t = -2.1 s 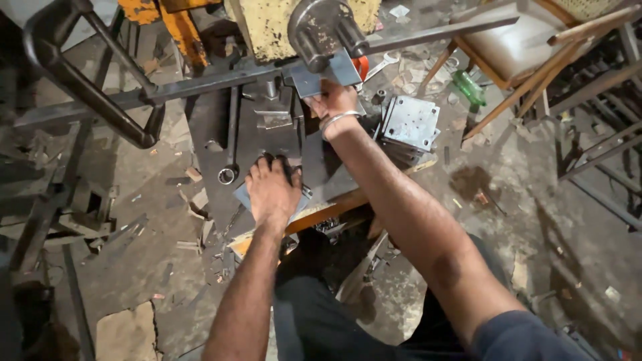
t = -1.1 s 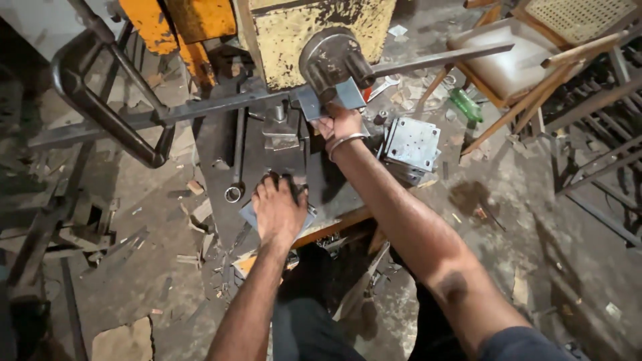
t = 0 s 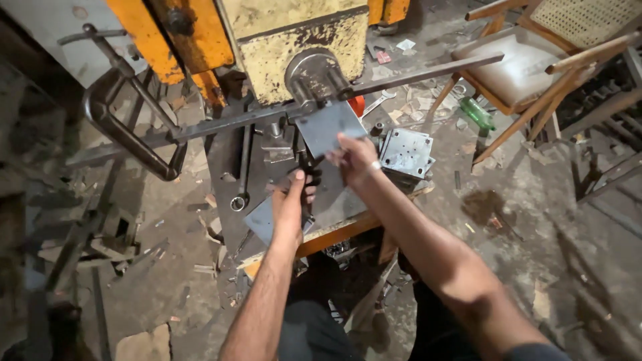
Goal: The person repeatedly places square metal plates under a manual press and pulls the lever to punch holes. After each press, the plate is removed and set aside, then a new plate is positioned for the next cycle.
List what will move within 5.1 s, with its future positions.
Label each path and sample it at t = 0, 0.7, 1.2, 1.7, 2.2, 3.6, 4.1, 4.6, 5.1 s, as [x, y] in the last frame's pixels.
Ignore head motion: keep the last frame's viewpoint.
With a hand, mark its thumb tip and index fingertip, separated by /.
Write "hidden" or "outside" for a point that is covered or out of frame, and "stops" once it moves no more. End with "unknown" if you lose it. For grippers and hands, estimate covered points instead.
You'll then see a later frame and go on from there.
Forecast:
square metal plate with punched holes: [330, 128] [323, 167] [336, 115] [328, 108] [327, 111] [312, 120] [336, 165] [320, 204] [341, 155]
left hand: [299, 172]/[306, 171] [316, 181]/[330, 185] [305, 200]/[285, 190] stops
right hand: [341, 135]/[344, 137] [350, 189]/[342, 172] [345, 120]/[345, 120] [338, 110]/[333, 112] [331, 115]/[332, 112] [317, 121]/[312, 119] [351, 159]/[350, 164] [344, 230]/[342, 230] [351, 160]/[351, 158]

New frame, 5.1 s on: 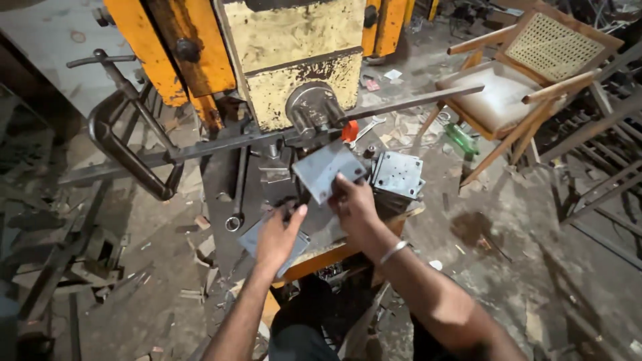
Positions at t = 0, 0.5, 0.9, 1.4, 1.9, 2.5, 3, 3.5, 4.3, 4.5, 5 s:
square metal plate with punched holes: [329, 170] [323, 135] [321, 134] [318, 134] [323, 135] [319, 133] [309, 139] [308, 174] [337, 183] [351, 153] [327, 131]
left hand: [301, 207]/[293, 206] [297, 222]/[276, 212] [295, 221]/[275, 211] [295, 219]/[274, 210] [298, 219]/[278, 206] [296, 221]/[275, 212] unknown
right hand: [338, 176]/[338, 174] [328, 140]/[329, 138] [324, 138]/[328, 135] [320, 139]/[324, 135] [321, 136]/[321, 132] [318, 137]/[323, 131] [315, 141]/[316, 140] [323, 178]/[323, 176] [350, 197]/[348, 195] [357, 161]/[355, 161] [333, 138]/[333, 138]

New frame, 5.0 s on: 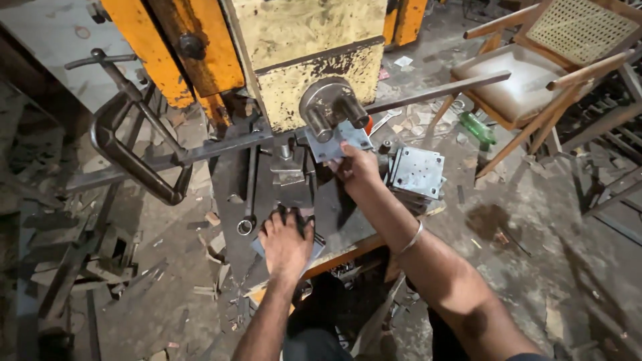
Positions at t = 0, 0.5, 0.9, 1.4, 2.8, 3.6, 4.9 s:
square metal plate with punched holes: [338, 138] [334, 135] [332, 138] [333, 138] [336, 143] [422, 171] [422, 171]
square blue-grey metal plate: [287, 246] [287, 246] [287, 246] [287, 246] [287, 246] [319, 239] [337, 133]
left hand: [311, 224]/[290, 210] [310, 225]/[288, 212] [308, 224]/[287, 209] [310, 226]/[288, 211] [314, 227]/[289, 214] [322, 264]/[290, 216] [310, 223]/[292, 211]
right hand: [345, 145]/[344, 145] [340, 140]/[336, 138] [334, 141]/[334, 140] [335, 140]/[334, 138] [346, 150]/[342, 153] [412, 200]/[426, 195] [344, 137]/[343, 134]

